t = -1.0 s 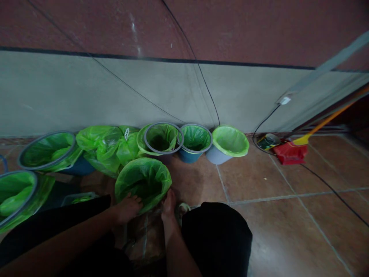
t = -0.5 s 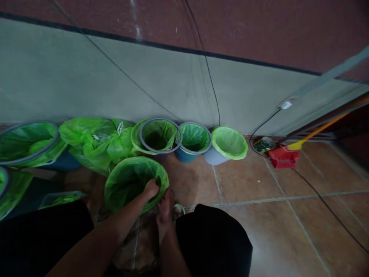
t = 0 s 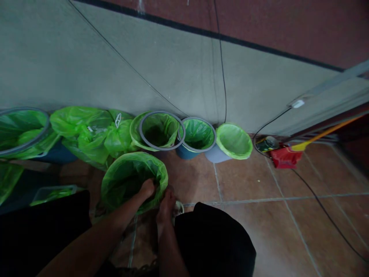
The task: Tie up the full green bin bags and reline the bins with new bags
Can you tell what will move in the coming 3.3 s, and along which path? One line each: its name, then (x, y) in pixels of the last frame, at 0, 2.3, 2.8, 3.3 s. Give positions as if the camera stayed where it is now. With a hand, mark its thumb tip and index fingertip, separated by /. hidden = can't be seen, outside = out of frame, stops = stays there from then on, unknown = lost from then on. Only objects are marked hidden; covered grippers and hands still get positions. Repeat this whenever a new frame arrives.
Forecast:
left hand: (155, 184)/(156, 184) (158, 191)/(158, 196) (156, 189)/(156, 192) (161, 180)/(161, 182)

